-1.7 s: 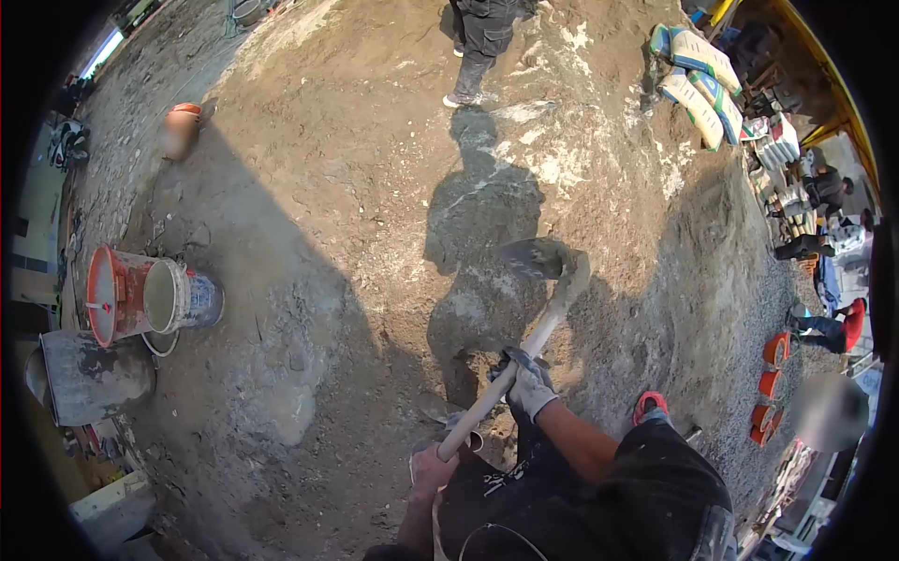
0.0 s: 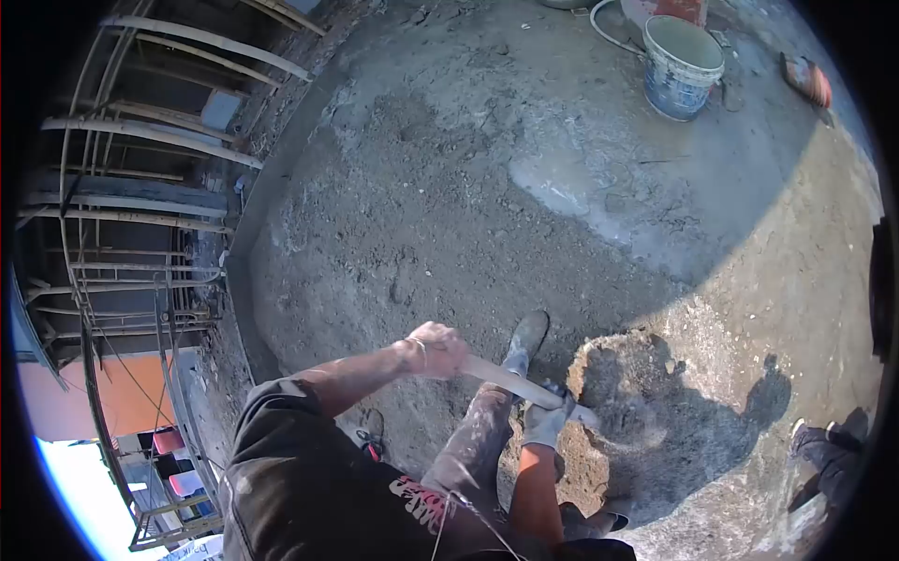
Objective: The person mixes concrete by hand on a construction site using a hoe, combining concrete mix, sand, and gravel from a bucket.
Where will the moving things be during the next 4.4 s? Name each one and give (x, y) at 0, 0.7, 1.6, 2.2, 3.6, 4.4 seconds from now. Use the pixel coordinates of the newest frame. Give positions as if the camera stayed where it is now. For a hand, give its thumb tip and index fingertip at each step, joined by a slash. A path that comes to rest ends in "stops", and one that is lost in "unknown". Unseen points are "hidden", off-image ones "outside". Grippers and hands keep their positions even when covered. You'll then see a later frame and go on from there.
wooden-handled hoe: (523, 387) (641, 493) outside (657, 521) outside (558, 432)
left hand: (452, 369)/(454, 360) (571, 451)/(575, 438) (638, 553)/(642, 547) (627, 525)/(625, 513) (624, 552)/(629, 546) (492, 410)/(496, 398)
right hand: (569, 392)/(562, 390) (643, 488)/(640, 484) outside (677, 515)/(675, 514) outside (587, 432)/(581, 430)

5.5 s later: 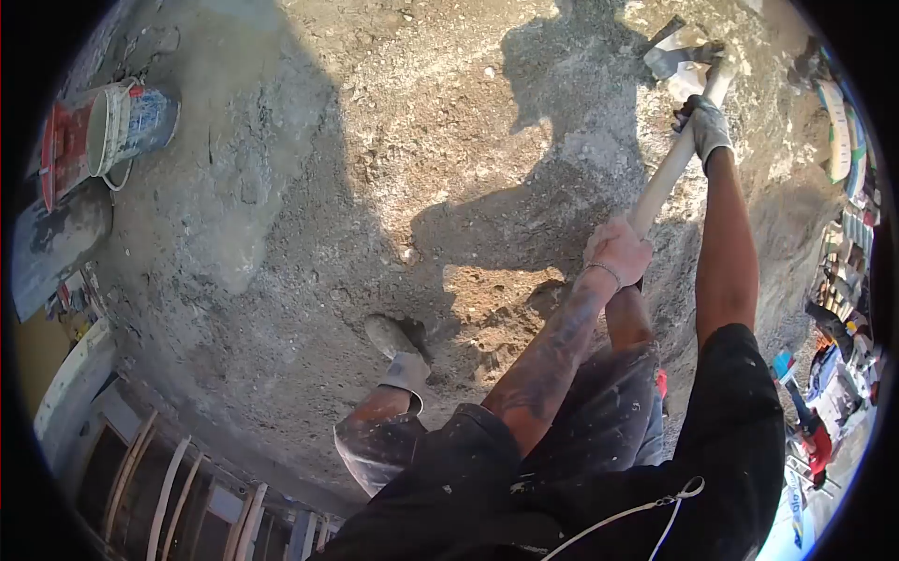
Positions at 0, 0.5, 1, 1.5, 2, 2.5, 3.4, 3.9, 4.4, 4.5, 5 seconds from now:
wooden-handled hoe: (678, 154) (414, 352) (387, 343) (592, 246) (616, 232) (612, 237) (517, 283) (608, 188) (533, 117) (526, 156) (466, 88)
left hand: (637, 257)/(618, 250) (365, 427)/(359, 416) (336, 459)/(326, 455) (634, 408)/(619, 373) (625, 350)/(598, 342) (474, 374)/(438, 370) (487, 406)/(475, 394) (545, 346)/(533, 341) (533, 256)/(522, 257) (519, 304)/(508, 303) (474, 212)/(466, 217)
right hand: (678, 113)/(675, 115) (427, 316)/(428, 315) (357, 373)/(356, 369) (599, 268)/(585, 270) (618, 255)/(619, 255) (612, 258)/(613, 263) (509, 281)/(507, 280) (577, 218)/(574, 217) (519, 113)/(527, 118) (509, 161)/(514, 160) (450, 62)/(459, 67)

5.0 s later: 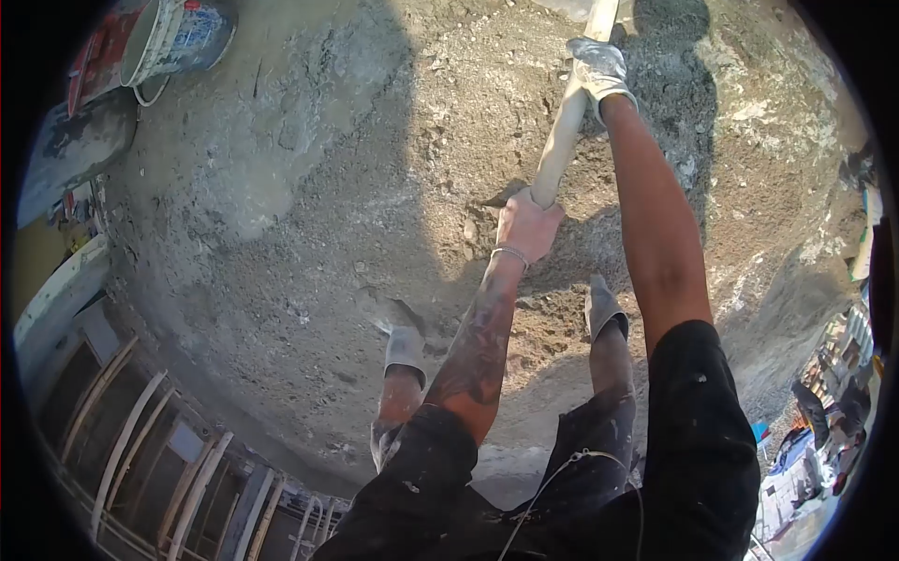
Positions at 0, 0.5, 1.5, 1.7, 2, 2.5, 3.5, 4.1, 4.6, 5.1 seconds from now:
wooden-handled hoe: (576, 101) (613, 274) (317, 406) (268, 448) (349, 381) (667, 359) (260, 438) (360, 422) (450, 307) (341, 389)
left hand: (550, 229)/(538, 230) (517, 422)/(508, 414) (281, 461)/(278, 453) (233, 509)/(229, 508) (306, 453)/(306, 439) (531, 439)/(532, 414) (245, 470)/(244, 463) (345, 469)/(347, 463) (438, 397)/(437, 394) (312, 435)/(318, 437)
right hand: (564, 68)/(569, 75) (576, 303)/(575, 302) (322, 384)/(329, 380) (246, 460)/(247, 457) (340, 376)/(342, 373) (738, 266)/(737, 247) (263, 426)/(266, 422) (352, 412)/(355, 405) (451, 274)/(450, 275) (369, 343)/(369, 341)

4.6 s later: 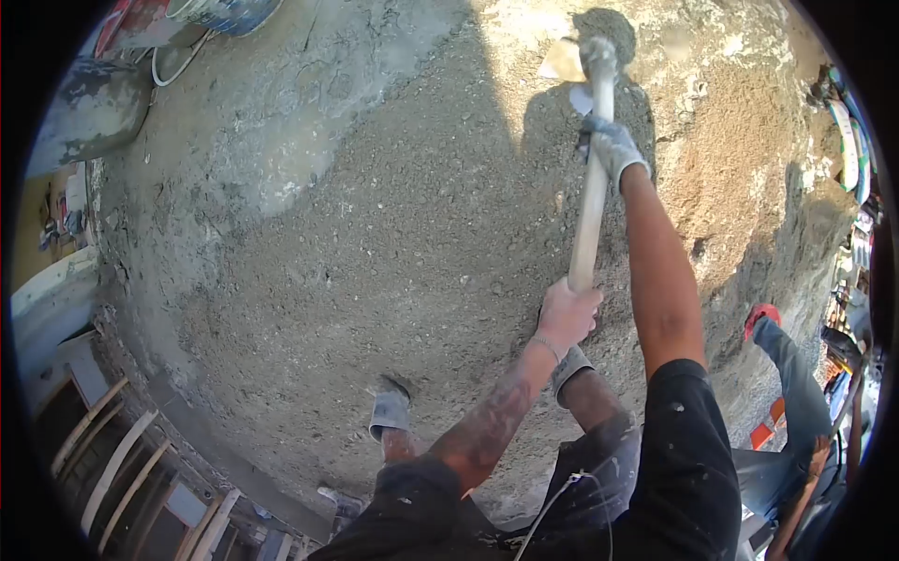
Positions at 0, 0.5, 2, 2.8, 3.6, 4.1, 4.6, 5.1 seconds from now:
wooden-handled hoe: (597, 161) (440, 333) (651, 416) (634, 293) (257, 491) (737, 255) (540, 316) (272, 505)
left hand: (595, 301)/(588, 302) (389, 426)/(396, 433) (506, 499)/(503, 477) (615, 382)/(607, 390) (254, 549)/(250, 544) (643, 391)/(630, 367) (524, 420)/(521, 424) outside/(257, 554)
right hand: (584, 138)/(580, 143) (473, 267)/(469, 268) (642, 405)/(632, 393) (633, 261)/(626, 255) (250, 486)/(254, 482) (752, 190)/(741, 181) (544, 290)/(541, 287) (264, 505)/(267, 499)

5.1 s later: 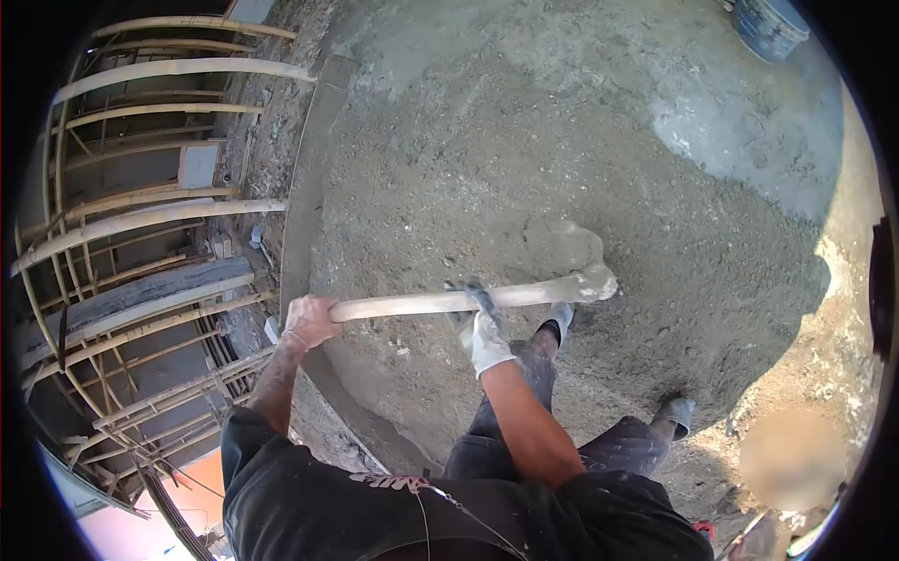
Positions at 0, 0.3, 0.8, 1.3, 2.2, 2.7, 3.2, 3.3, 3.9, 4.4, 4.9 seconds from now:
wooden-handled hoe: (480, 299) (565, 307) (813, 493) (779, 434) (636, 314) (710, 390) (705, 441) (698, 437) (609, 372) (558, 288) (786, 450)
left hand: (338, 323)/(337, 308) (409, 327)/(407, 316) (750, 477)/(753, 465) (759, 454)/(756, 452) (495, 331)/(486, 319) (596, 400)/(588, 387) (669, 458)/(664, 453) (647, 455)/(640, 449) (530, 367)/(527, 352) (420, 290)/(420, 280) (733, 458)/(727, 452)
right hand: (477, 291)/(477, 287) (541, 296)/(535, 294) (818, 484)/(820, 477) (789, 430)/(790, 431) (629, 303)/(626, 300) (715, 382)/(710, 377) (725, 433)/(723, 431) (703, 429)/(701, 427) (634, 367)/(626, 363) (553, 276)/(550, 274) (799, 437)/(796, 435)

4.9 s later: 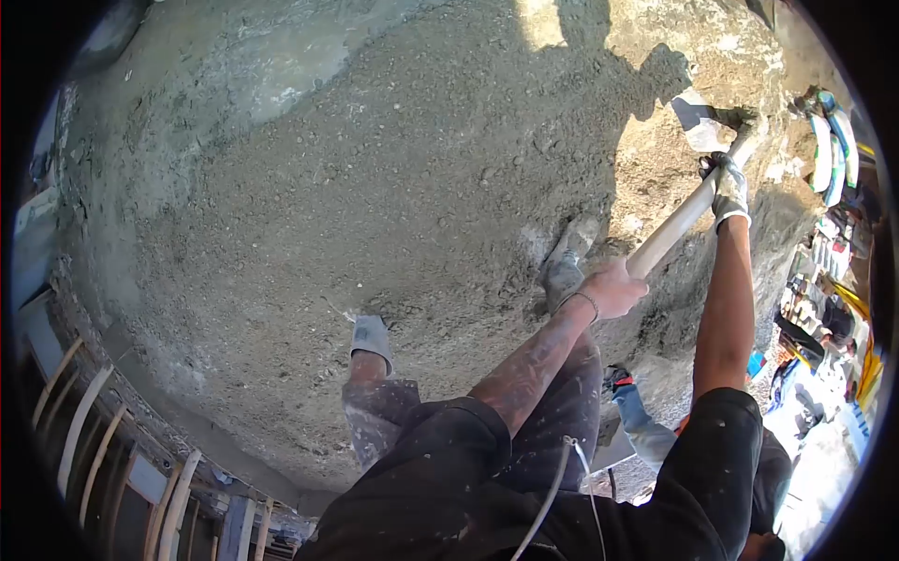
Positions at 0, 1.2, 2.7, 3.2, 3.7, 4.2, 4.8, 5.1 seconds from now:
wooden-handled hoe: (702, 196) (261, 441) (507, 295) (531, 294) (529, 297) (554, 342) (546, 320) (573, 297)
left hand: (630, 292)/(618, 291) (243, 533)/(238, 527) (194, 338)/(197, 336) (249, 375)/(248, 368) (224, 332)/(217, 335) (232, 318)/(234, 326) (380, 331)/(360, 301) (557, 318)/(526, 306)
right hand: (705, 157)/(700, 157) (244, 460)/(243, 454) (523, 302)/(564, 299) (548, 303)/(550, 294) (558, 298)/(550, 291) (588, 346)/(567, 331) (524, 333)/(526, 303) (536, 338)/(533, 304)

